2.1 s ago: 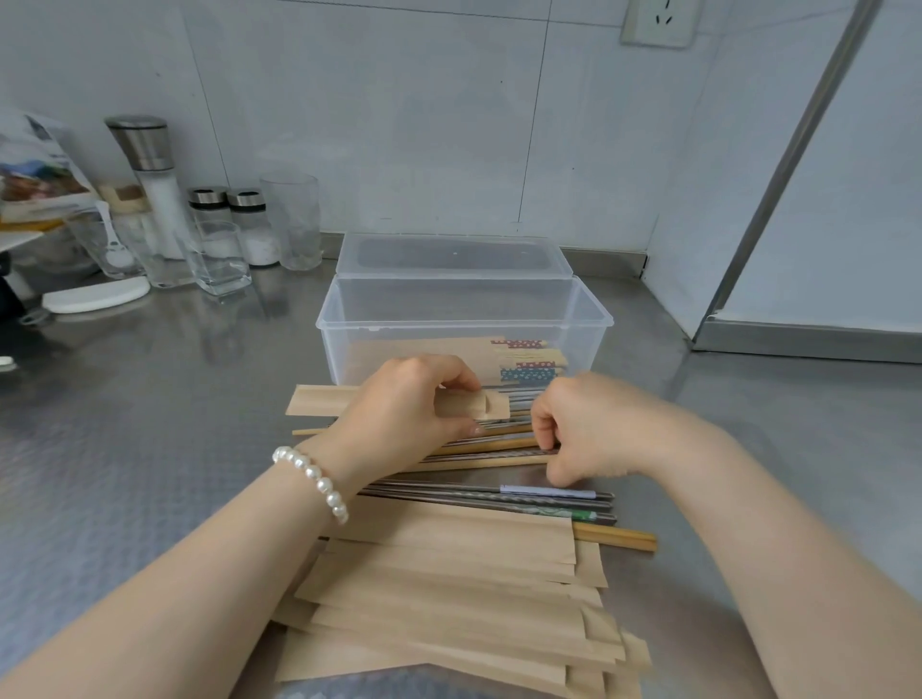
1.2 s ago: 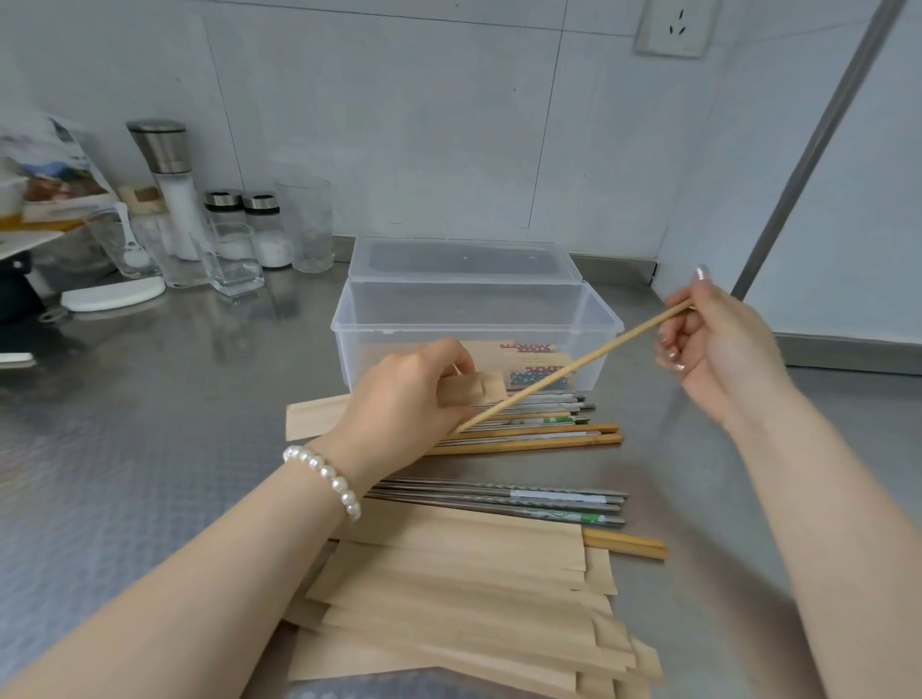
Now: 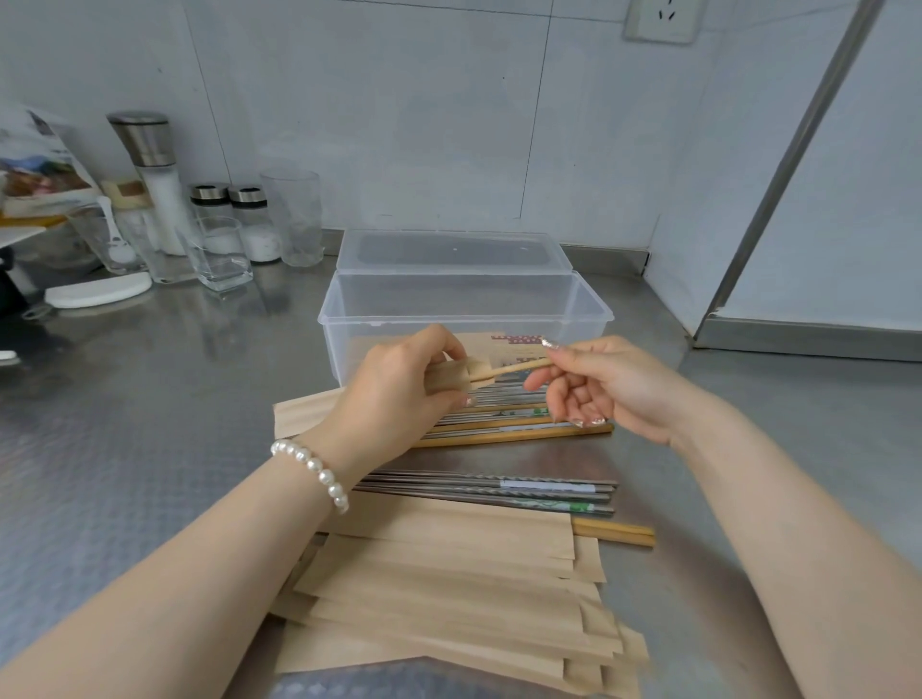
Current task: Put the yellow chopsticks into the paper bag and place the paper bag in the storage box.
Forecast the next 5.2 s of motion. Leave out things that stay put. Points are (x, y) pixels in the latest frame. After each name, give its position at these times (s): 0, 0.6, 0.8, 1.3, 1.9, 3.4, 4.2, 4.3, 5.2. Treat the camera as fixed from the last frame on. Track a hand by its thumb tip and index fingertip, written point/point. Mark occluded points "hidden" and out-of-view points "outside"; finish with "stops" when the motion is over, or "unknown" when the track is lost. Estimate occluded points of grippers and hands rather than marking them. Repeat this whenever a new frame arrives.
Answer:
brown paper chopstick sleeve: (383, 395) (366, 390) (368, 397) (381, 401) (390, 399) (390, 403) (438, 295) (427, 306) (439, 336)
thin yellow wooden chopstick: (432, 383) (421, 378) (421, 390) (428, 394) (437, 393) (436, 395) (482, 291) (469, 298) (467, 337)
thin yellow wooden chopstick: (439, 424) (439, 424) (439, 424) (450, 413) (572, 334) (446, 388) (481, 286) (468, 293) (468, 331)
left hand: (472, 394)/(463, 356) (461, 387)/(450, 349) (466, 406)/(458, 366) (457, 410)/(467, 362) (460, 410)/(472, 362) (473, 401)/(480, 373) (358, 295)/(360, 270) (358, 295)/(359, 271) (426, 324)/(424, 319)
right hand: (539, 348)/(525, 389) (558, 387)/(559, 384) (545, 397)/(546, 397) (538, 411)/(535, 408) (685, 263)/(681, 267) (559, 360)/(550, 358) (599, 272)/(593, 272) (569, 272)/(566, 276) (553, 236)/(546, 258)

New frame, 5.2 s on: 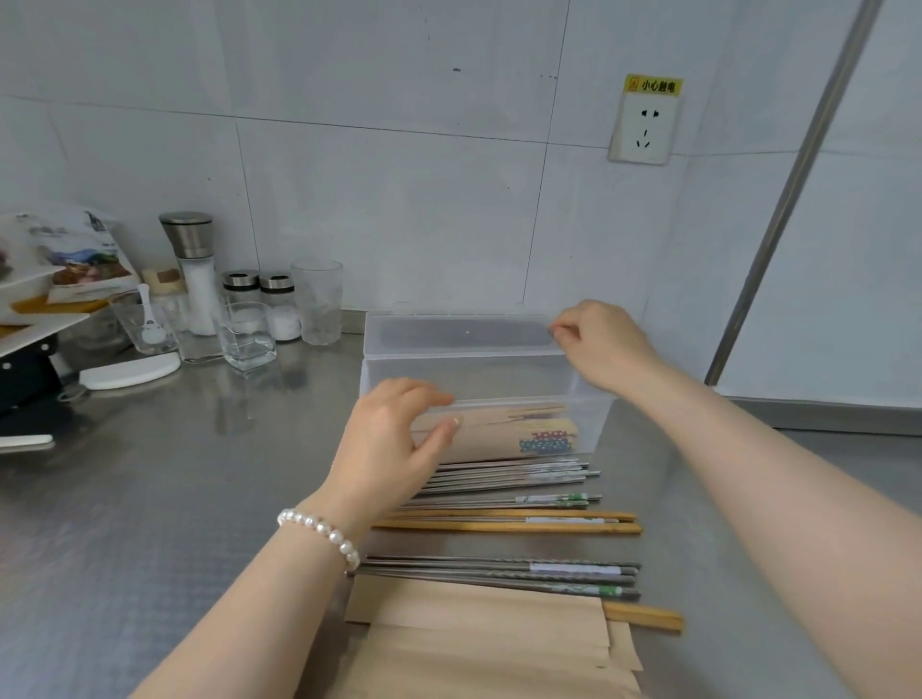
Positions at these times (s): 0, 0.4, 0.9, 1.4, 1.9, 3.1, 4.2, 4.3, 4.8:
brown paper chopstick sleeve: (478, 610) (478, 610) (478, 610) (483, 594) (498, 614) stops
thick yellow wooden chopstick: (526, 601) (526, 601) (526, 601) (522, 593) (511, 521) (478, 479) (471, 472) (472, 474) (480, 472)
thick yellow wooden chopstick: (526, 611) (526, 611) (526, 611) (521, 603) (511, 528) (478, 483) (471, 477) (471, 478) (480, 476)
yellow wooden chopstick: (501, 513) (501, 513) (501, 513) (501, 513) hidden (499, 500) (483, 475) stops
yellow wooden chopstick: (504, 526) (504, 526) (504, 526) (504, 526) (504, 526) (504, 526) (501, 521) (501, 521) (491, 495)
left hand: (460, 414)/(453, 405) (466, 455)/(463, 431) (499, 454)/(485, 435) (548, 633)/(526, 563) (560, 561)/(536, 526) (529, 522)/(511, 477) (523, 493)/(503, 465) (528, 498)/(504, 468) (520, 500)/(508, 470)
right hand: (562, 328)/(556, 346) (580, 380)/(569, 377) (624, 551)/(632, 536) (623, 614)/(619, 594) (622, 530)/(618, 520) (606, 502)/(610, 494) (620, 532)/(611, 518) (616, 533)/(615, 519) (623, 483)/(619, 483)

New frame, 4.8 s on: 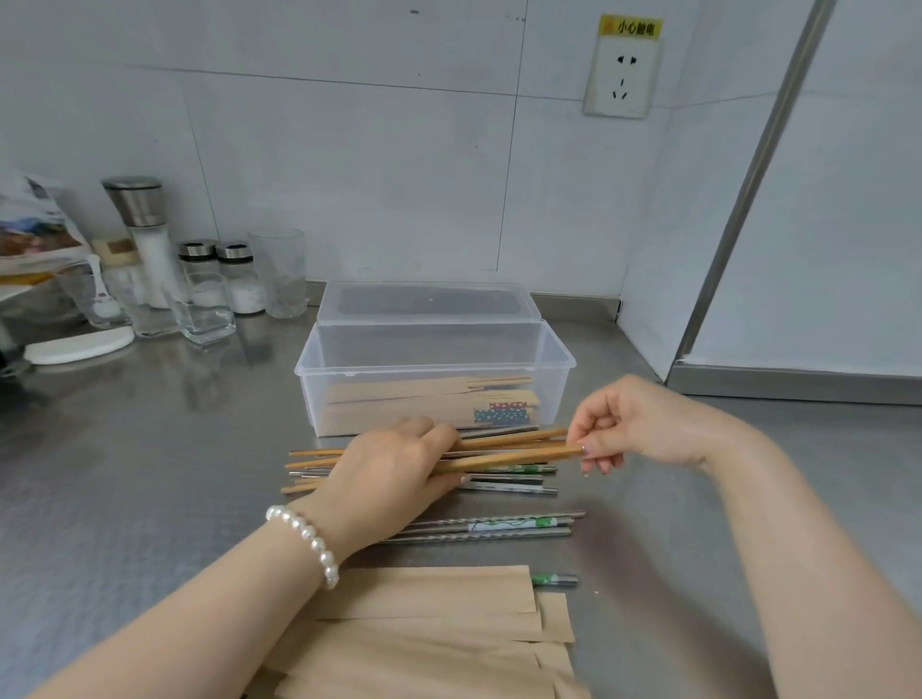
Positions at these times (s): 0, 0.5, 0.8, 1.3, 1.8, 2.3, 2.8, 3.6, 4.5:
thick yellow wooden chopstick: (432, 445) (420, 411) (567, 324) (621, 335) (619, 362) (613, 363) (614, 372) (595, 363) (493, 396)
thick yellow wooden chopstick: (432, 450) (416, 420) (566, 328) (620, 339) (615, 358) (611, 361) (610, 371) (592, 363) (492, 390)
yellow wooden chopstick: (429, 454) (420, 417) (570, 332) (609, 344) (604, 366) (598, 368) (596, 377) (578, 364) (453, 438)
yellow wooden chopstick: (436, 468) (409, 423) (573, 337) (607, 343) (602, 366) (596, 367) (593, 376) (573, 364) (469, 452)
left hand: (468, 473)/(458, 443) (420, 455)/(446, 433) (535, 303)/(591, 255) (661, 211)/(673, 240) (661, 257)/(681, 265) (628, 216)/(650, 227) (633, 201)/(648, 213) (601, 191)/(614, 215) (330, 331)/(351, 335)
right hand: (577, 455)/(570, 455) (501, 460)/(496, 380) (538, 359)/(554, 383) (551, 375)/(595, 420) (534, 402)/(563, 416) (557, 365)/(573, 418) (544, 385)/(569, 430) (566, 355)/(565, 411) (520, 412)/(504, 413)

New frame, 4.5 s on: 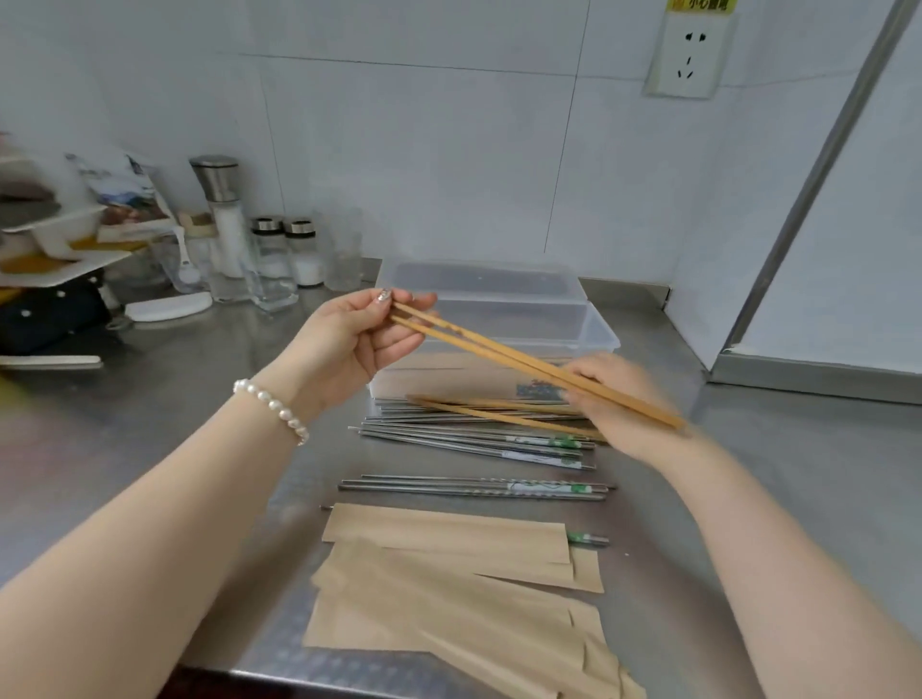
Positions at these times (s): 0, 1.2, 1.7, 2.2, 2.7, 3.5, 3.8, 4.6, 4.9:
brown paper chopstick sleeve: (447, 533) (464, 507) (462, 485) (445, 440) (453, 387) (476, 417) (472, 410) (416, 391) (419, 392)
thick yellow wooden chopstick: (537, 369) (514, 448) (504, 398) (537, 487) (531, 455) (545, 332) (552, 331) (585, 368) (571, 374)
thick yellow wooden chopstick: (537, 362) (513, 443) (503, 385) (527, 472) stops
steel chopstick with green print: (464, 525) (452, 516) (453, 497) (466, 456) stops
left hand: (391, 299)/(411, 303) (431, 367)/(414, 369) (483, 503)/(487, 480) (456, 434)/(461, 428) (440, 375)/(460, 374) (484, 407)/(491, 390) (533, 431)/(538, 371) (473, 395)/(475, 359) (477, 398)/(480, 363)
right hand: (562, 386)/(547, 386) (510, 476)/(528, 473) (559, 422)/(556, 427) (581, 490)/(577, 481) (569, 460)/(573, 454) (547, 404)/(555, 415) (543, 402)/(556, 406) (635, 343)/(673, 374) (641, 349)/(680, 376)

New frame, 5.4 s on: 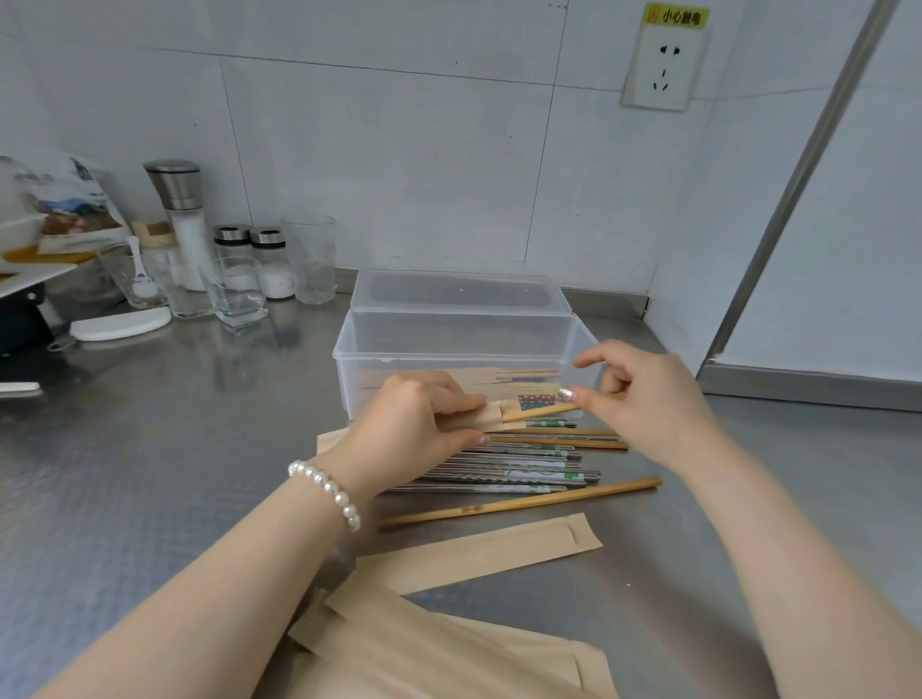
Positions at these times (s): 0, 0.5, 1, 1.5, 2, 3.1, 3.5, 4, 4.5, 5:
brown paper chopstick sleeve: (419, 431) (420, 432) (418, 432) (404, 419) (401, 419) (390, 411) (394, 414) (408, 419) (418, 426) (461, 398)
thick yellow wooden chopstick: (454, 425) (452, 426) (452, 425) (447, 417) (444, 415) (435, 408) (436, 414) (454, 422) (464, 429) (504, 405)
thick yellow wooden chopstick: (521, 503) (521, 503) (521, 503) (518, 504) (532, 496) (609, 384) (598, 403) (510, 413) (475, 421) (511, 398)
left hand: (485, 430)/(485, 389) (492, 435)/(491, 398) (491, 435)/(488, 397) (470, 425)/(468, 384) (469, 425)/(468, 382) (458, 421)/(459, 380) (459, 427)/(463, 384) (470, 434)/(475, 394) (479, 439)/(487, 404) (420, 317)/(415, 364)
right hand: (562, 386)/(569, 370) (534, 394)/(509, 359) (536, 384)/(507, 351) (577, 507)/(583, 491) (578, 500)/(589, 494) (683, 397)/(664, 404) (671, 398)/(655, 403) (629, 404)/(615, 410) (561, 411)/(546, 413) (593, 396)/(581, 394)

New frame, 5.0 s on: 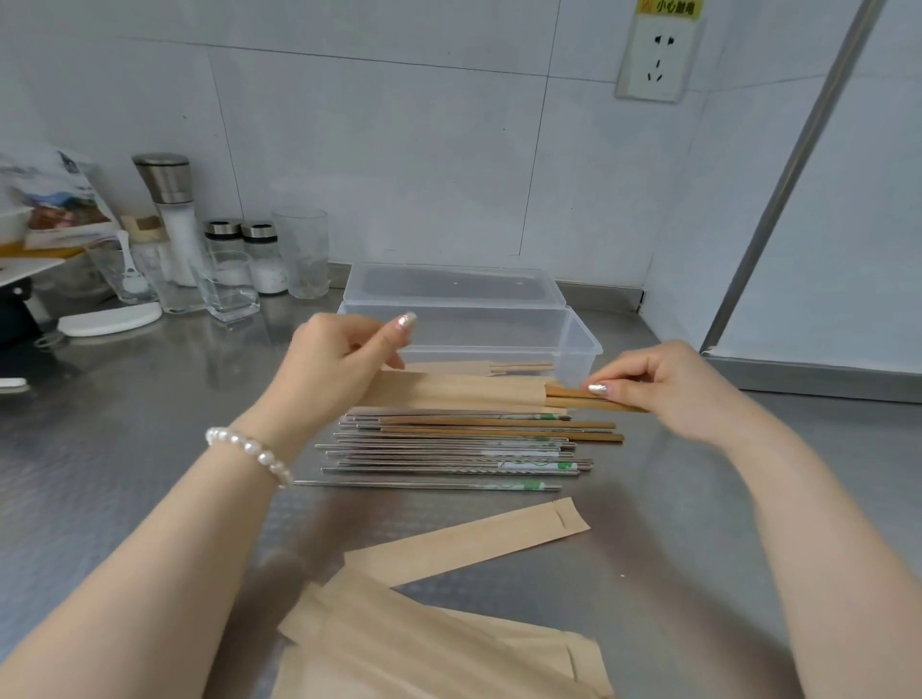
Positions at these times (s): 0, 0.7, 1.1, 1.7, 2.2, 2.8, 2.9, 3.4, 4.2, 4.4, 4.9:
brown paper chopstick sleeve: (454, 391) (455, 396) (454, 402) (468, 411) (516, 323) (433, 335) (436, 341) (432, 361) stops
brown paper chopstick sleeve: (467, 542) (467, 542) (467, 542) (467, 542) (467, 542) (467, 542) (467, 542) (467, 542) (469, 534) (463, 493) (417, 421)
thick yellow wooden chopstick: (497, 396) (504, 397) (505, 403) (515, 412) (552, 332) (462, 334) (464, 341) (464, 359) stops
thick yellow wooden chopstick: (504, 389) (524, 386) (520, 393) (515, 403) (556, 325) (463, 326) (464, 336) (464, 355) stops
left hand: (412, 308)/(407, 356) (431, 404)/(435, 372) (428, 354)/(434, 358) (410, 318)/(458, 364) (337, 297)/(368, 299) (366, 330)/(368, 297) (369, 331)/(370, 298) (461, 371)/(458, 349) (497, 556)/(487, 507) (497, 517)/(480, 471) (456, 446)/(472, 408)
right hand: (587, 388)/(575, 386) (674, 297)/(642, 319) (670, 294)/(594, 345) (632, 306)/(569, 366) (639, 286)/(633, 324) (520, 279)/(534, 300) (517, 278)/(526, 302) (571, 250)/(569, 283) (547, 528)/(545, 500) (534, 485)/(550, 476) (476, 548)/(545, 482)

